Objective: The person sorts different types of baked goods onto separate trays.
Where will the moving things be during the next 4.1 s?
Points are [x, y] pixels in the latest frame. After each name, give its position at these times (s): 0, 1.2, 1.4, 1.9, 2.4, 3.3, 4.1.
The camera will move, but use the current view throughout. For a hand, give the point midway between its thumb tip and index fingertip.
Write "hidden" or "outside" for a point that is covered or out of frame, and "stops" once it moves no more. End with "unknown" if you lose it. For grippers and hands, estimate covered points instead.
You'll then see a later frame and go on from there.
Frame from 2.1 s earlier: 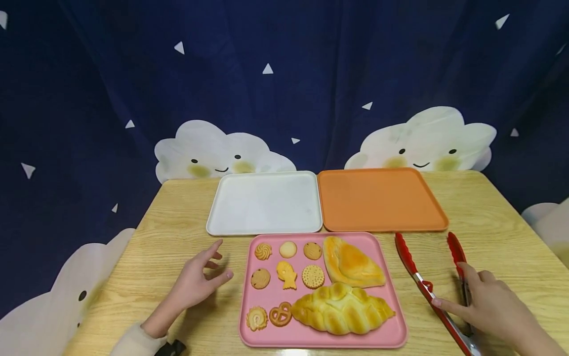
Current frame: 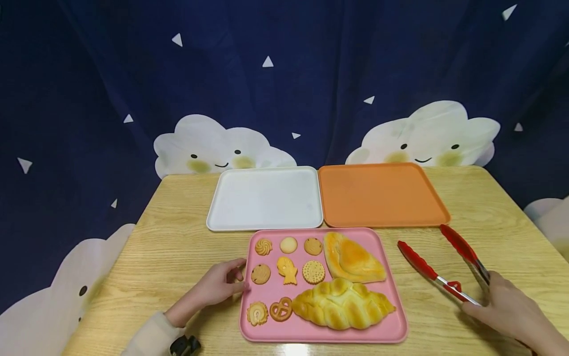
red-tipped metal tongs: [466, 283] [459, 277] [451, 278] [435, 281] [417, 279] [410, 274] [409, 272]
right hand: [475, 294] [461, 280] [451, 284] [432, 287] [414, 282] [408, 274] [405, 273]

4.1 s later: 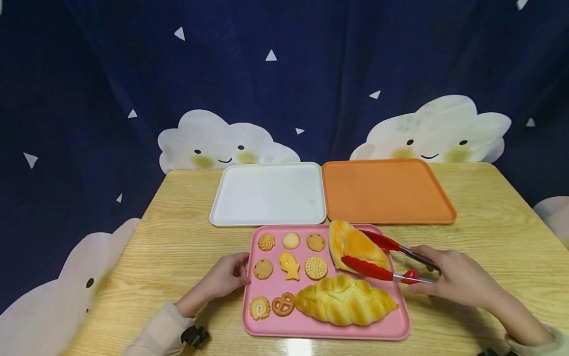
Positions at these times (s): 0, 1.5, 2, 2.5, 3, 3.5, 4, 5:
red-tipped metal tongs: [413, 270] [382, 225] [368, 208] [352, 196] [338, 189] [328, 186] [326, 185] [344, 195]
triangular pastry: [357, 247] [336, 209] [326, 193] [316, 183] [306, 178] [299, 177] stops
right hand: [409, 271] [383, 232] [369, 214] [353, 201] [341, 194] [332, 193] [331, 192] [349, 198]

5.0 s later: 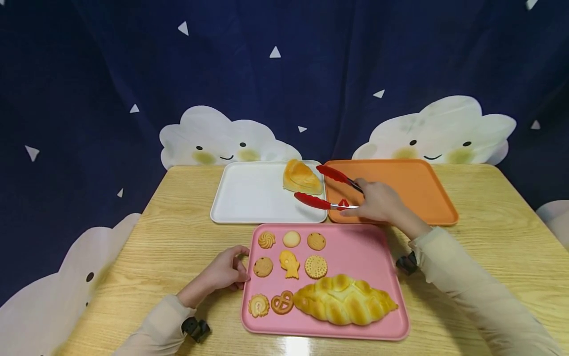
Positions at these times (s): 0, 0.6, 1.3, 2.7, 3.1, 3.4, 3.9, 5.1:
red-tipped metal tongs: [346, 195] [361, 209] [371, 234] [407, 281] [410, 298] [409, 299] [400, 295] [400, 283]
long ridged croissant: [344, 301] [344, 301] [344, 301] [344, 301] [344, 301] [344, 301] [344, 299] [341, 282]
right hand: [350, 198] [364, 213] [372, 237] [404, 282] [409, 296] [407, 298] [398, 295] [400, 286]

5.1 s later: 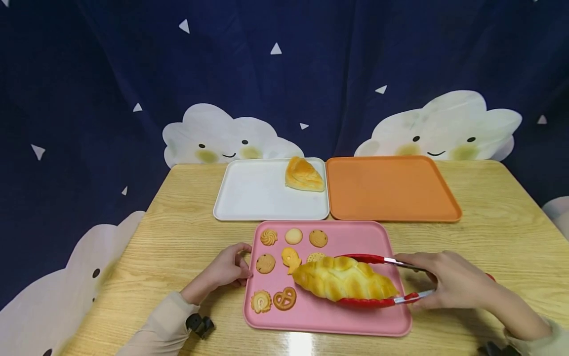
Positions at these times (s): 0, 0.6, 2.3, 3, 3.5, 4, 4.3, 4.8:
red-tipped metal tongs: [402, 280] [396, 263] [359, 209] [338, 192] [318, 189] [306, 191] [301, 192] [300, 196]
long ridged croissant: [343, 279] [339, 260] [311, 202] [295, 186] [281, 184] [272, 188] [270, 190] [270, 194]
right hand: [402, 283] [396, 265] [361, 211] [341, 192] [322, 189] [309, 192] [304, 194] [303, 197]

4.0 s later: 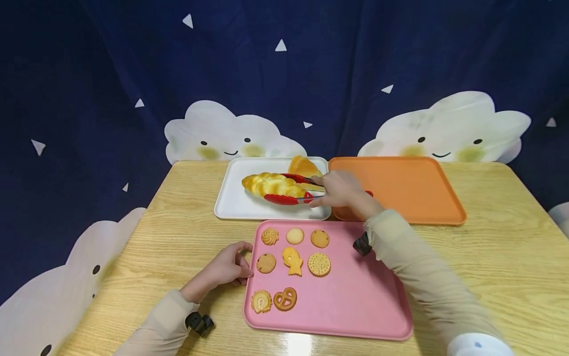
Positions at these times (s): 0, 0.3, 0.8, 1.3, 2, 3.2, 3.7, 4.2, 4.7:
red-tipped metal tongs: [309, 191] [304, 192] [303, 196] [302, 193] [317, 202] [358, 230] [367, 244] [376, 263] [376, 268]
right hand: [312, 192] [306, 194] [306, 197] [306, 193] [320, 201] [356, 232] [364, 246] [374, 264] [372, 271]

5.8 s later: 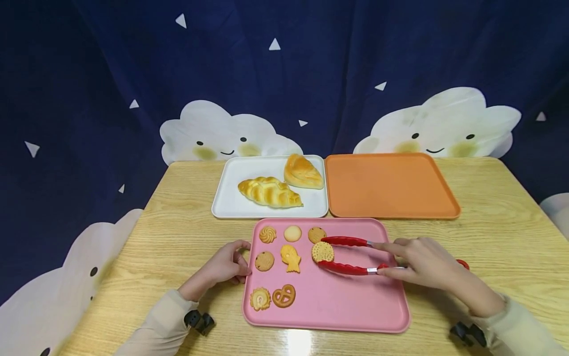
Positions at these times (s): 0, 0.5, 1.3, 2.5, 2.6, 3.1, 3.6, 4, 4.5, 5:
red-tipped metal tongs: [379, 258] [385, 249] [389, 228] [384, 192] [384, 189] [381, 182] [378, 179] [375, 181] stops
round dotted cracker: [323, 253] [330, 241] [335, 217] [340, 171] [341, 169] [342, 162] [342, 159] [341, 162] stops
right hand: [376, 260] [385, 251] [390, 231] [385, 191] [384, 189] [381, 181] [378, 177] [374, 177] stops

